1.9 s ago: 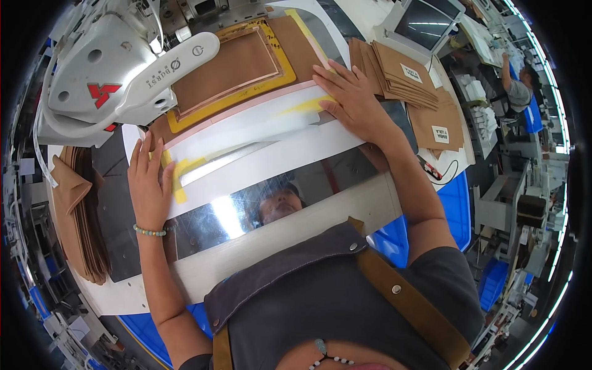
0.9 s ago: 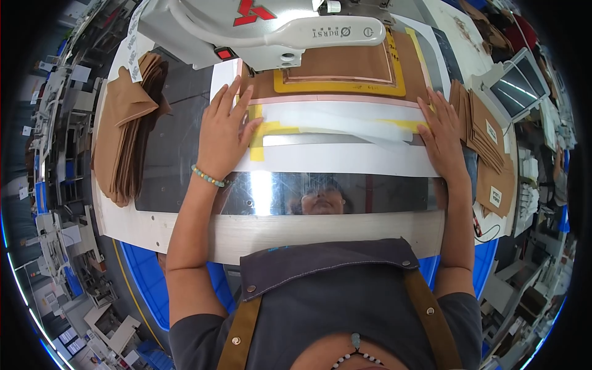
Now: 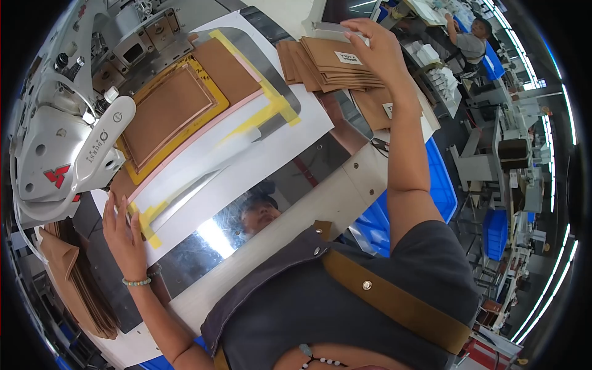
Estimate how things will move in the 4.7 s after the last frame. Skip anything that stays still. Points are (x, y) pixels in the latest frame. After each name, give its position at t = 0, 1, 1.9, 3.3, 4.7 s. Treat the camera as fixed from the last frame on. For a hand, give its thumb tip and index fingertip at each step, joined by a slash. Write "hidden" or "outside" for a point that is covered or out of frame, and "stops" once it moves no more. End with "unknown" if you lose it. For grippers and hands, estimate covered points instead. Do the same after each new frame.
large brown fabric panel: (174, 116) (182, 151) stops
brown pocket piece with white label: (338, 55) (163, 113) (159, 129) (154, 133) (152, 149)
left hand: (133, 213)/(123, 196) (122, 183)/(121, 164) (129, 159)/(126, 143) (120, 171)/(115, 151) (109, 183)/(107, 168)
right hand: (348, 33)/(345, 22) (156, 110)/(152, 115) (156, 130)/(154, 131) (150, 155)/(140, 168) (146, 156)/(136, 163)

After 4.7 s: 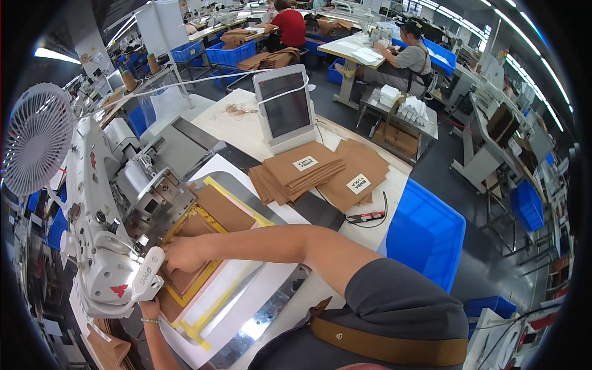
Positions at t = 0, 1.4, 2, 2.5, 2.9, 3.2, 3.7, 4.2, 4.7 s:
brown pocket piece with white label: (183, 264) (203, 267) (204, 265) (204, 271) (204, 266) (207, 267) (208, 266) (206, 270) (194, 281)
left hand: (150, 290)/(147, 278) (195, 302)/(188, 284) (196, 299)/(183, 279) (199, 302)/(184, 284) (202, 301)/(192, 282) (205, 299)/(195, 279) (207, 295)/(195, 276) (205, 291)/(191, 274) (196, 291)/(180, 280)
right hand: (179, 269)/(173, 275) (224, 261)/(212, 250) (224, 254)/(215, 238) (222, 255)/(219, 249) (227, 221)/(219, 214) (228, 246)/(218, 241) (232, 242)/(215, 241) (232, 247)/(215, 244) (220, 260)/(204, 256)

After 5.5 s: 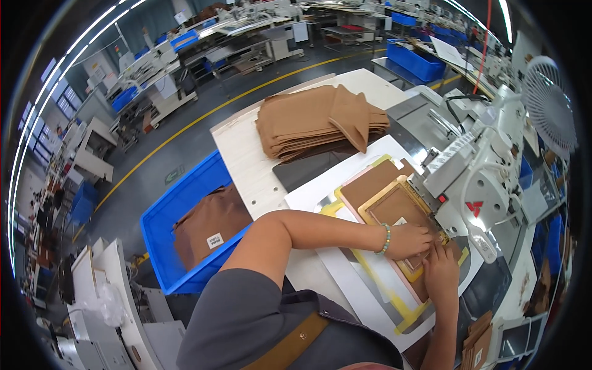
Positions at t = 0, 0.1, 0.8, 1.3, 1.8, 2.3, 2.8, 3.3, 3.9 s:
large brown fabric panel: (400, 220) (400, 220) (400, 220) (400, 220) (400, 220) (400, 220) (400, 220) (400, 220) (413, 206)
left hand: (416, 255)/(424, 247) (416, 251)/(423, 244) (401, 266)/(412, 258) (378, 251)/(397, 246) (379, 252)/(400, 250) (374, 243)/(391, 244) (387, 244)/(406, 245) (398, 233)/(411, 229) (394, 185)/(398, 181)
right hand: (425, 263)/(433, 243) (425, 264)/(431, 245) (430, 290)/(433, 272) (430, 285)/(434, 278) (398, 279)/(400, 270) (388, 267)/(394, 262) (432, 272)/(436, 266) (437, 274)/(437, 271) (428, 274)/(429, 271)

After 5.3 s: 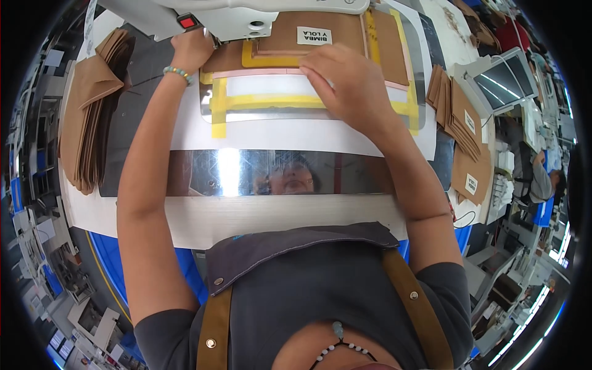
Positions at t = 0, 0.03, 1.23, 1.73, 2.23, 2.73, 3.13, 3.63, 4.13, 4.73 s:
large brown fabric panel: (310, 39) (309, 39) (121, 267) (116, 268) stops
brown pocket piece with white label: (313, 31) (313, 32) (140, 258) (157, 260) hidden hidden hidden hidden hidden hidden
left hand: (214, 38)/(207, 40) (215, 37)/(209, 38) (137, 286)/(139, 285) (116, 259)/(110, 262) (243, 108)/(237, 74) (255, 98)/(242, 65) stops
right hand: (306, 69)/(304, 61) (305, 74)/(303, 65) (311, 69)/(310, 64) (348, 38)/(339, 33) (308, 43)/(300, 44) (282, 49)/(273, 47) (339, 36)/(341, 35) (347, 49)/(348, 47) (353, 57)/(354, 51) (362, 46)/(358, 44)

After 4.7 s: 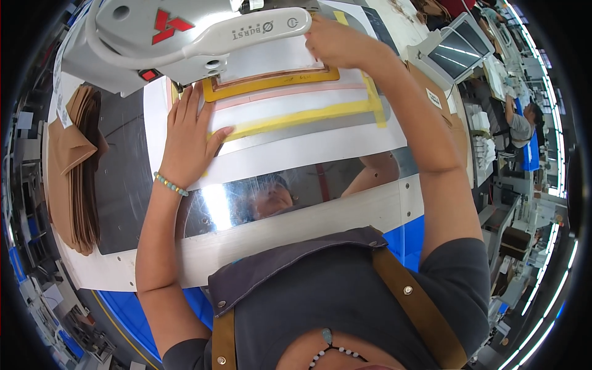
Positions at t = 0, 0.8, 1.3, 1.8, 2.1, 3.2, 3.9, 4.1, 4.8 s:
large brown fabric panel: (63, 168) (63, 168) (62, 165) (46, 107) (60, 178) (127, 143) (140, 134) (150, 127) (271, 60)
left hand: (228, 128)/(210, 95) (164, 117)/(146, 85) (80, 147)/(71, 142) unknown
right hand: (318, 52)/(314, 52) (303, 76)/(291, 77) (303, 68)/(294, 73) (268, 112)/(251, 103) (135, 220)/(91, 169) (210, 128)/(195, 123) (233, 126)/(230, 125) (249, 121)/(245, 120) (360, 98)/(358, 88)

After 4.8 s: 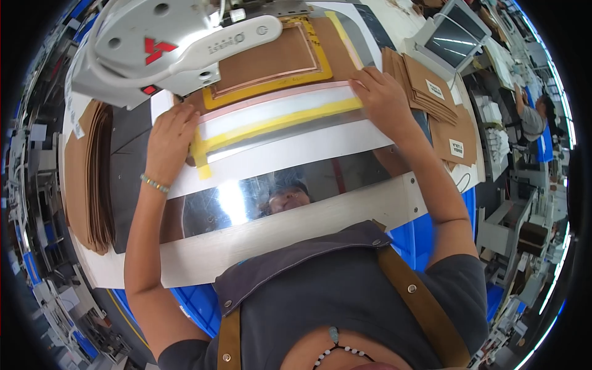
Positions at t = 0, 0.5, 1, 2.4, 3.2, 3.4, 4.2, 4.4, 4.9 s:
large brown fabric panel: (264, 65) (265, 68) (259, 70) (275, 61) stops
brown pocket piece with white label: (453, 140) (453, 140) (453, 140) (453, 140) (453, 140) (453, 140) (448, 133) (456, 134) (480, 72)
left hand: (189, 131)/(195, 111) (195, 143)/(191, 113) (189, 136)/(183, 117) (156, 155)/(147, 137) (175, 210)/(154, 183) (203, 223)/(176, 206) (372, 140)/(403, 121) (393, 109)/(413, 89) (399, 107)/(414, 65)
right hand: (358, 94)/(355, 84) (349, 103)/(355, 79) (351, 101)/(349, 76) (427, 81)/(428, 69) (418, 106)/(419, 80) (434, 120)/(435, 88) (453, 146)/(449, 126) (458, 146)/(459, 128) (473, 100)/(488, 83)

